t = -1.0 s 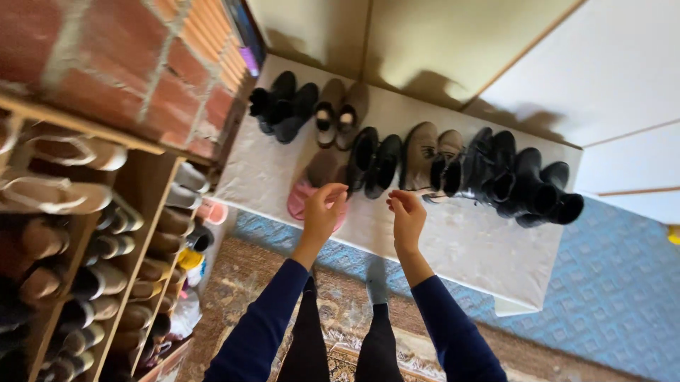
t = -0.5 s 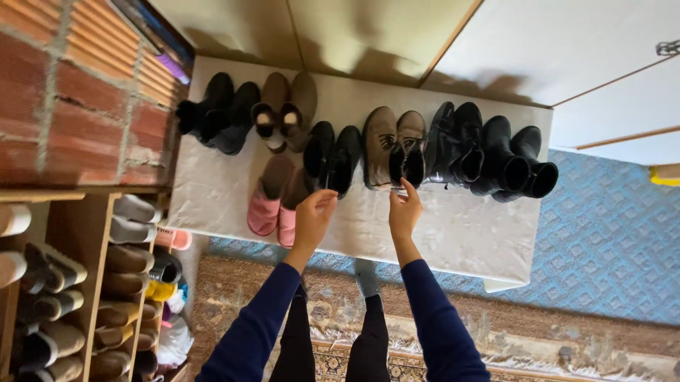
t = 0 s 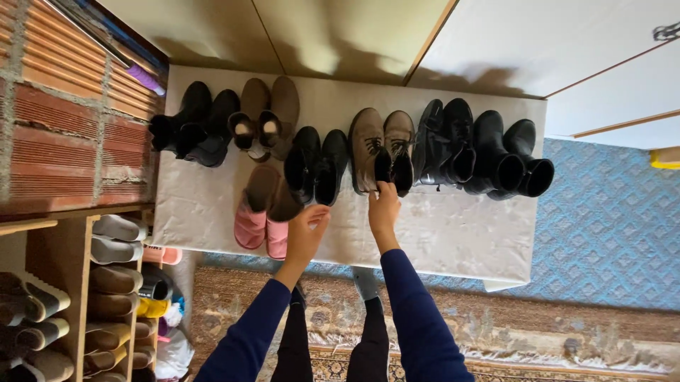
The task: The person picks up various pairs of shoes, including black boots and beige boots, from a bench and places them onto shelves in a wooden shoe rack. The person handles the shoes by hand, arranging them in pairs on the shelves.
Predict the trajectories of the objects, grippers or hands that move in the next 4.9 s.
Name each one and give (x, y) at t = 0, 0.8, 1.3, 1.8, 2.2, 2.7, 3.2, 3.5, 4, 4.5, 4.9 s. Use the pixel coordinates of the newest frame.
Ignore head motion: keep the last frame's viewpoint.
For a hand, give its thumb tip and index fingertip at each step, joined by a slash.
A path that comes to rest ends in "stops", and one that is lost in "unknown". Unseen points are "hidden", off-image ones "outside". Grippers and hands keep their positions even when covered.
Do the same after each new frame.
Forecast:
beige lace-up boot with black sole: (369, 153) (366, 187) (379, 210) (373, 251) (331, 306) outside hidden hidden hidden hidden hidden
left hand: (330, 216)/(329, 209) (361, 239)/(347, 204) (364, 249)/(357, 233) (364, 259)/(346, 245) (348, 336)/(318, 313) outside unknown
right hand: (372, 192)/(376, 184) (367, 205)/(372, 201) (358, 231)/(366, 225) (360, 313)/(401, 269) (334, 331)/(379, 288) outside unknown

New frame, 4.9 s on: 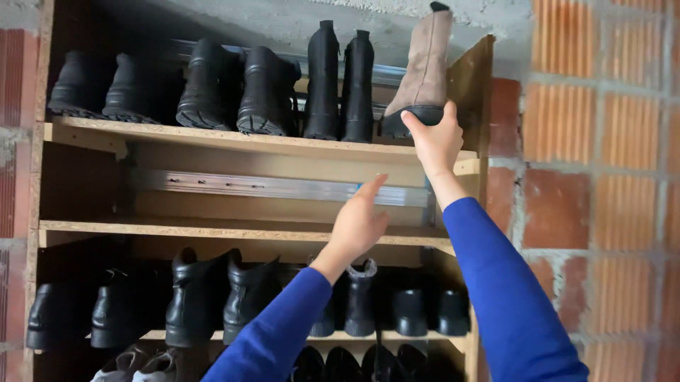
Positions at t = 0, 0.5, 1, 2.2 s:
beige lace-up boot with black sole: (422, 81) (411, 91) (408, 92) (403, 101)
left hand: (385, 216)/(386, 176) (375, 198)/(375, 165) (382, 194)/(379, 161) (382, 190)/(375, 162)
right hand: (405, 113)/(438, 104) (396, 121)/(425, 117) (388, 122)/(420, 122) (408, 142)/(422, 132)

